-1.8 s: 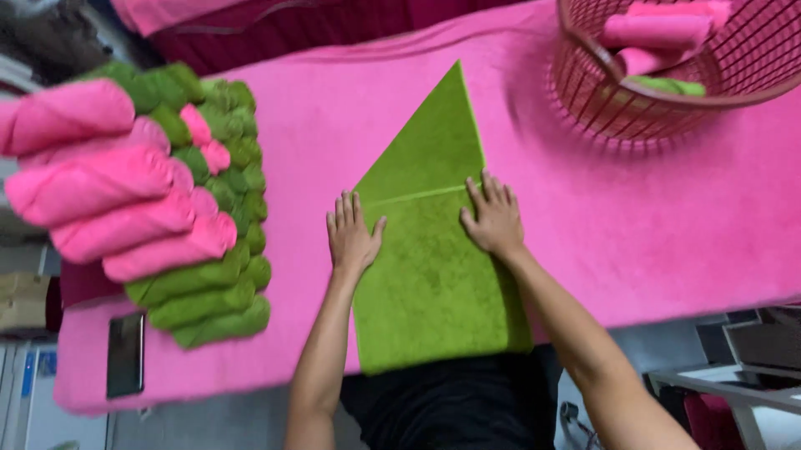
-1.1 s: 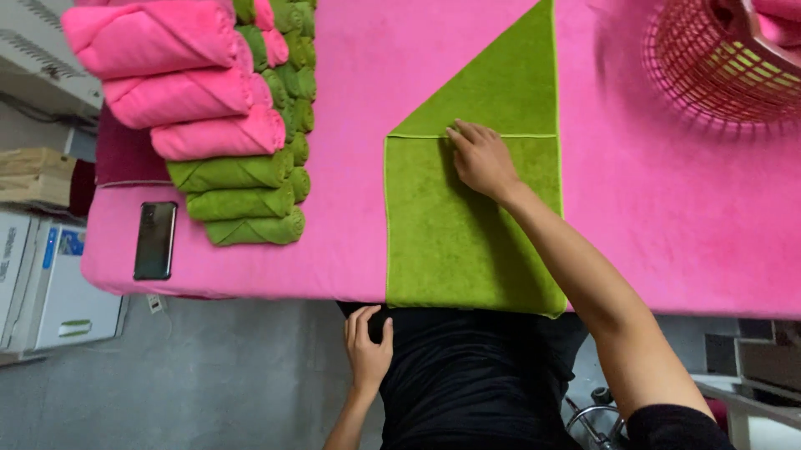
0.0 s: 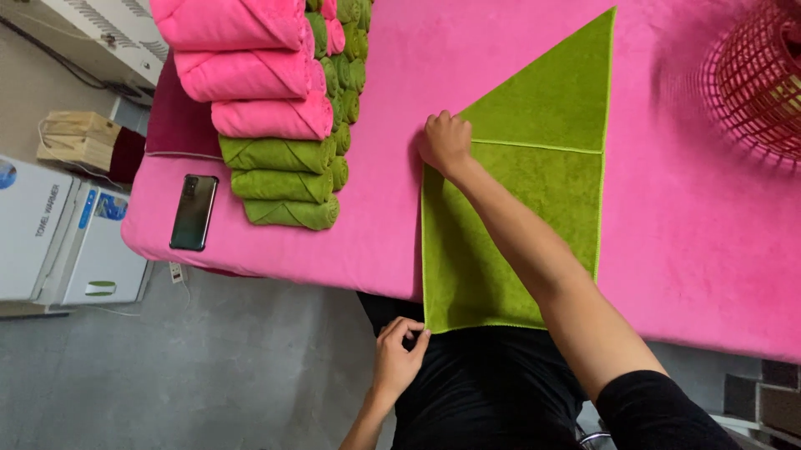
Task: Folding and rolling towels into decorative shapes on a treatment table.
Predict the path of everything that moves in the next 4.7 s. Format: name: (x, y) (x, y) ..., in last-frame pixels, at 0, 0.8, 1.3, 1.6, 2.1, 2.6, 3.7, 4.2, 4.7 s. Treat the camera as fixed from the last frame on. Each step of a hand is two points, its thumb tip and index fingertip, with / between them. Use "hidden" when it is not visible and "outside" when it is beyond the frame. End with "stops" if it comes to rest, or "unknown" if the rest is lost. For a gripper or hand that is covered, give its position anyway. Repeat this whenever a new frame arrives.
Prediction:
green towel: (519, 194) (542, 189) (553, 182) (558, 178) (557, 178) (563, 176) (564, 180) (567, 194) (564, 187)
left hand: (428, 332)/(424, 334) (535, 342)/(526, 337) (579, 345)/(576, 339) (584, 345)/(584, 338) (585, 343)/(581, 336) (494, 321)/(491, 309) (514, 323)/(495, 327) (597, 149)/(605, 138) (601, 145)/(598, 142)
right hand: (431, 132)/(437, 131) (548, 132)/(544, 141) (590, 137)/(591, 139) (598, 138)/(597, 139) (602, 138)/(602, 137) (614, 198)/(612, 195) (581, 325)/(591, 323) (588, 333)/(589, 335) (585, 336)/(583, 336)

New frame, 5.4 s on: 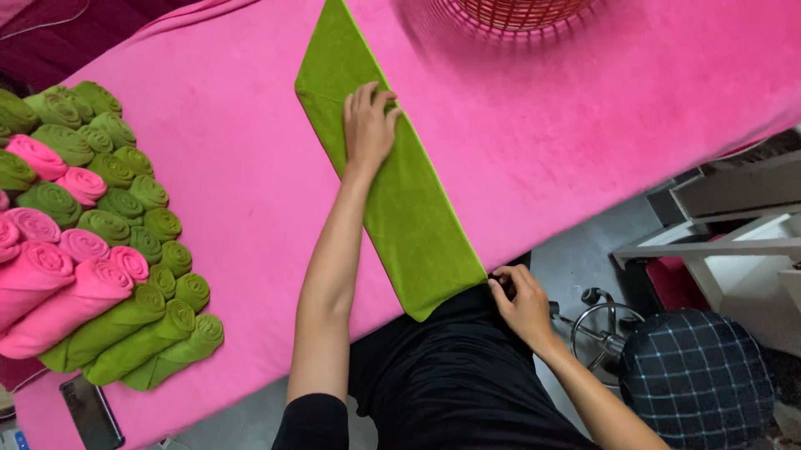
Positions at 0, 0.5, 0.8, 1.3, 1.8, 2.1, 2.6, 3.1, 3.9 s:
green towel: (390, 172) (378, 171) (379, 172) (382, 174) (382, 183) (379, 181) (384, 178) (381, 178) (368, 169)
left hand: (400, 110)/(394, 95) (361, 129)/(331, 108) (327, 106)/(310, 87) (372, 121)/(330, 104) (409, 119)/(382, 92) (418, 127)/(394, 96) (375, 116)/(341, 96) (402, 150)/(380, 121) (445, 338)/(449, 309)
right hand: (492, 282)/(495, 275) (387, 229)/(385, 194) (389, 231)/(386, 194) (389, 232)/(386, 196) (390, 232)/(388, 196) (391, 233)/(389, 197) (393, 232)/(390, 196) (393, 228)/(392, 193) (387, 280)/(368, 247)

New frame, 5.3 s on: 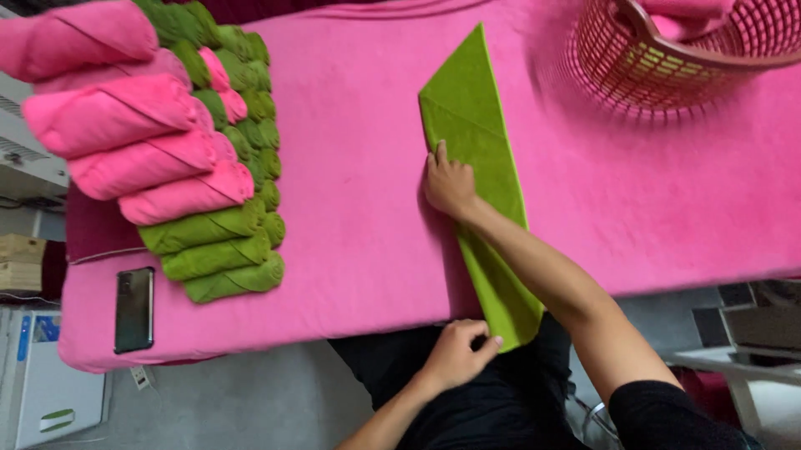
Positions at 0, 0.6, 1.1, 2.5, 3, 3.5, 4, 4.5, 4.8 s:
green towel: (483, 188) (477, 143) (413, 196) (463, 209) (464, 205) (462, 203) (459, 190) (455, 187) (456, 179)
left hand: (500, 338)/(486, 349) (521, 323)/(517, 328) (455, 330)/(440, 336) (386, 181)/(375, 162) (382, 179)/(370, 159) (384, 180)/(372, 159) (386, 182)/(374, 160) (401, 194)/(398, 173) (460, 297)/(467, 281)
right hand: (429, 175)/(433, 155) (431, 104)/(430, 93) (394, 73)/(384, 35) (395, 61)/(416, 57) (401, 41)/(402, 40) (385, 44)/(387, 38) (411, 119)/(417, 96) (417, 270)/(418, 231) (471, 343)/(456, 318)

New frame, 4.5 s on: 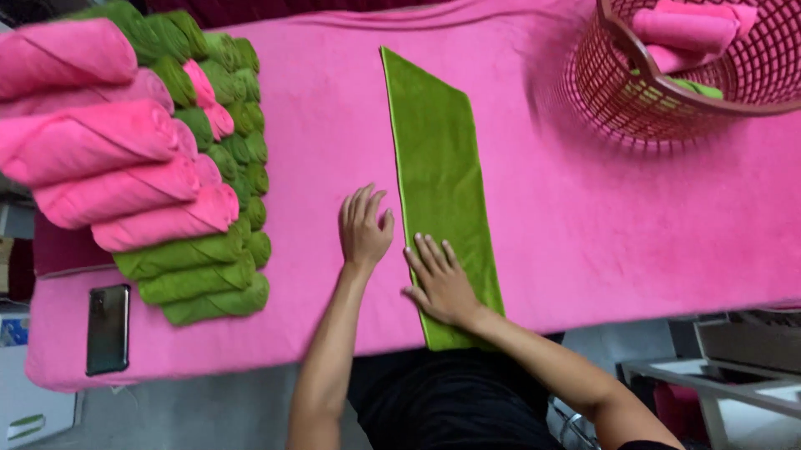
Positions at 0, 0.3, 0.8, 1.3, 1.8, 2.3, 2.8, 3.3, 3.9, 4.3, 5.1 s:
green towel: (442, 206) (443, 199) (443, 214) (441, 216) (443, 211) (443, 214) (442, 221) (443, 217) (442, 173) (439, 160) (436, 161)
left hand: (387, 210)/(384, 190) (443, 316)/(451, 301) (431, 343)/(440, 331) (424, 341)/(447, 328) (436, 351)/(453, 340) (427, 343)/(448, 330) (429, 346)/(443, 338) (423, 339)/(434, 335) (413, 197)/(406, 197) (409, 174)/(404, 176) (441, 202)/(428, 172)
right hand: (401, 289)/(404, 249) (453, 364)/(438, 338) (500, 345)/(477, 320) (494, 335)/(475, 323) (496, 365)/(477, 332) (471, 326)/(459, 285) (494, 348)/(475, 338) (494, 340)/(487, 331) (473, 191)/(477, 186) (470, 168)/(478, 158) (448, 199)/(448, 169)

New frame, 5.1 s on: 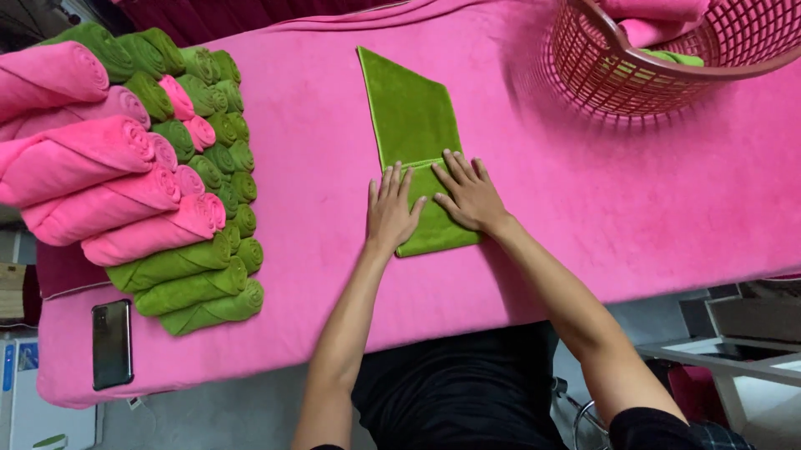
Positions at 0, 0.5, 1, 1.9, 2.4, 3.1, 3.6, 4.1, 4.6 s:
green towel: (418, 156) (417, 162) (419, 162) (419, 165) (424, 207) stops
left hand: (426, 197)/(411, 168) (430, 261)/(416, 220) (433, 260)/(444, 240) (402, 257)/(414, 253) (409, 312)/(419, 308) (422, 312)/(429, 305) (408, 309)/(408, 299) (407, 293)/(401, 289) (405, 291)/(403, 290)
right hand: (433, 194)/(431, 164) (446, 253)/(441, 211) (451, 250)/(440, 240) (481, 246)/(466, 240) (485, 303)/(470, 295) (466, 309)/(457, 300) (485, 300)/(476, 286) (476, 283)/(478, 273) (476, 279)/(479, 270)

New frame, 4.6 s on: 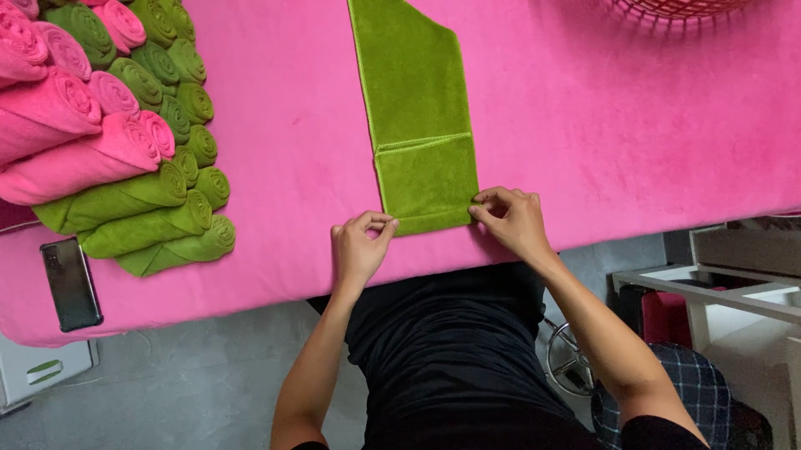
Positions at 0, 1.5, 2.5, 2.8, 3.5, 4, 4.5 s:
green towel: (417, 125) (417, 126) (416, 108) (415, 109) (415, 107) (415, 105) (412, 96)
left hand: (394, 223)/(392, 223) (395, 233)/(399, 222) (386, 195)/(382, 193) (385, 195)/(380, 193) (386, 201)/(397, 199) (387, 207)/(392, 192) (378, 170)/(373, 160)
right hand: (472, 211)/(476, 201) (473, 217)/(466, 207) (470, 177)/(472, 167) (470, 177)/(474, 168) (470, 181)/(465, 186) (471, 195)/(462, 175) (468, 155)/(473, 138)

